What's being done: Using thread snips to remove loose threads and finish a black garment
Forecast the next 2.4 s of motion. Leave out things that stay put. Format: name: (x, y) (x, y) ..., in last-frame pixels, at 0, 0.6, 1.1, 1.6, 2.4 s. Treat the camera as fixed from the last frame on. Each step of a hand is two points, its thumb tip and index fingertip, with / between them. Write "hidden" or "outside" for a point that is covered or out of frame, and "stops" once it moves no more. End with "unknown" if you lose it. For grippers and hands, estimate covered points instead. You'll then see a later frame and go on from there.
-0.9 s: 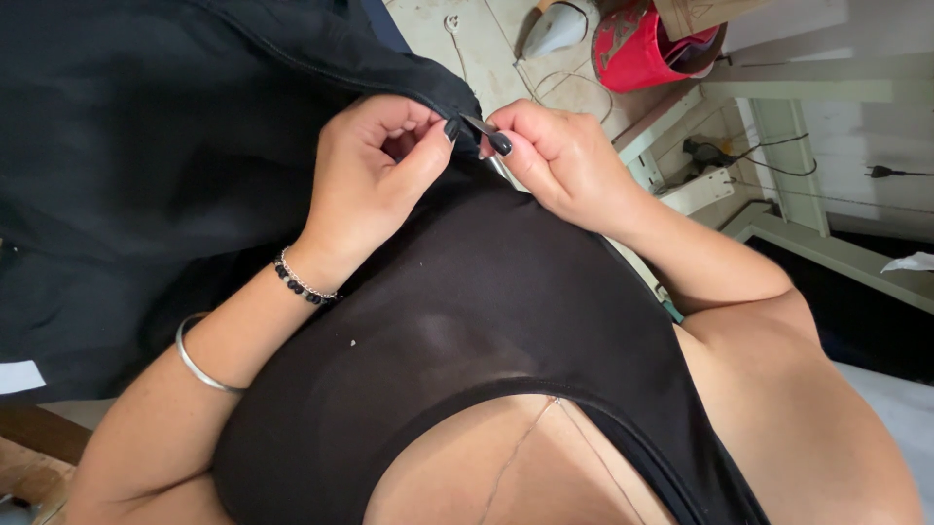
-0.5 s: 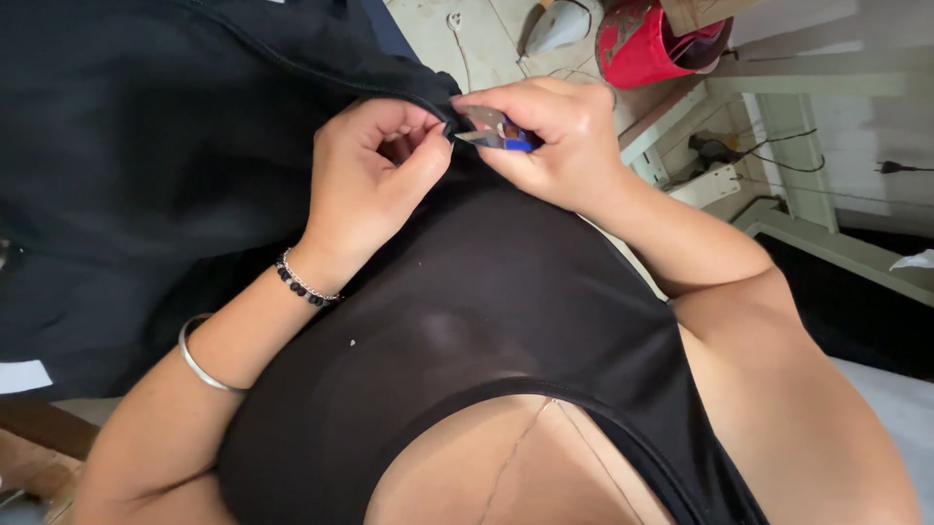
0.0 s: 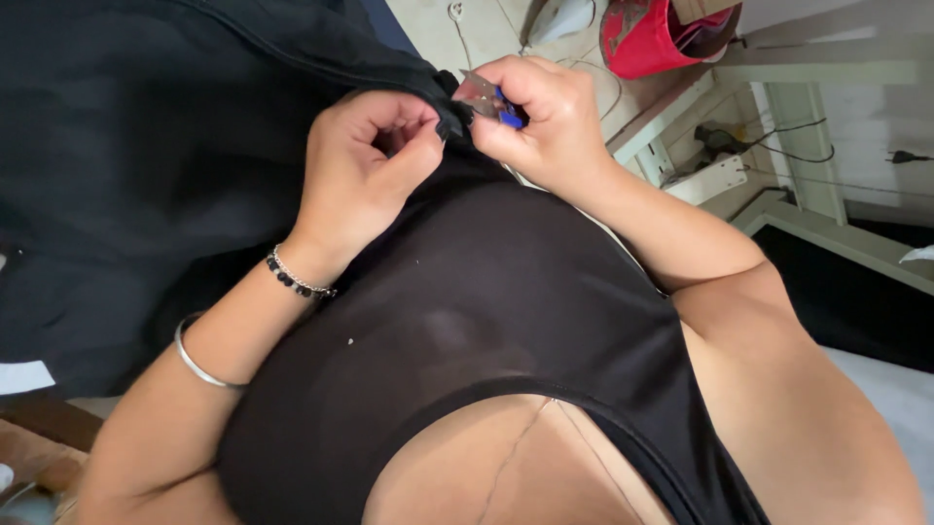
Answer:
thread snips with blue handle: (490, 101) (496, 113) (533, 90) (487, 136) (489, 137)
right hand: (484, 114)/(469, 100) (481, 120)/(473, 111) (549, 116)/(521, 98) (507, 158)/(489, 153) (504, 148)/(489, 158)

